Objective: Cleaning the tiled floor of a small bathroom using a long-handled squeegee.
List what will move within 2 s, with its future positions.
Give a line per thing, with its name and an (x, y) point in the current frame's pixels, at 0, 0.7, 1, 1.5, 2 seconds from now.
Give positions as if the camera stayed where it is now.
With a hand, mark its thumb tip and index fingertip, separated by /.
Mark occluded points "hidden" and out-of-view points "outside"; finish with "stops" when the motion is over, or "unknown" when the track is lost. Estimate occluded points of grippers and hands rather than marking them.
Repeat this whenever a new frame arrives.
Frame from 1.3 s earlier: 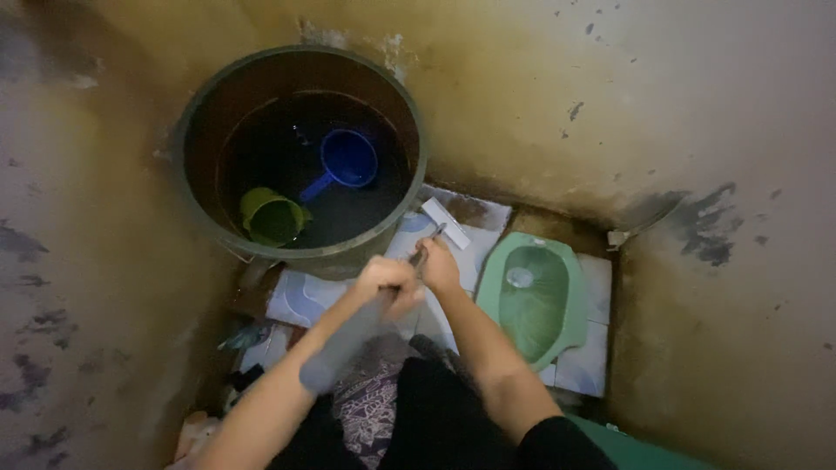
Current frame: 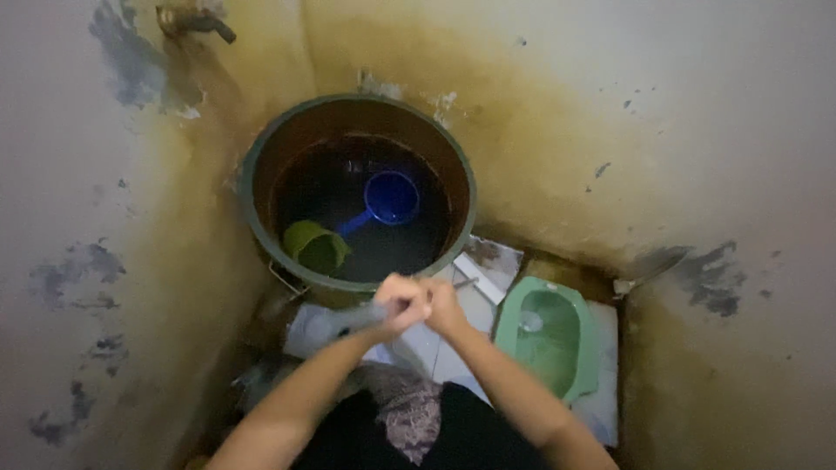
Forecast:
long-handled squeegee with gray grip and white head: (396, 308) (365, 356) (323, 418) outside outside
left hand: (427, 308)/(410, 313) (392, 360)/(378, 360) (361, 436)/(348, 434) outside outside
right hand: (409, 299)/(412, 295) (389, 336)/(400, 333) (353, 393)/(368, 383) (392, 430)/(402, 424) (397, 440)/(414, 437)

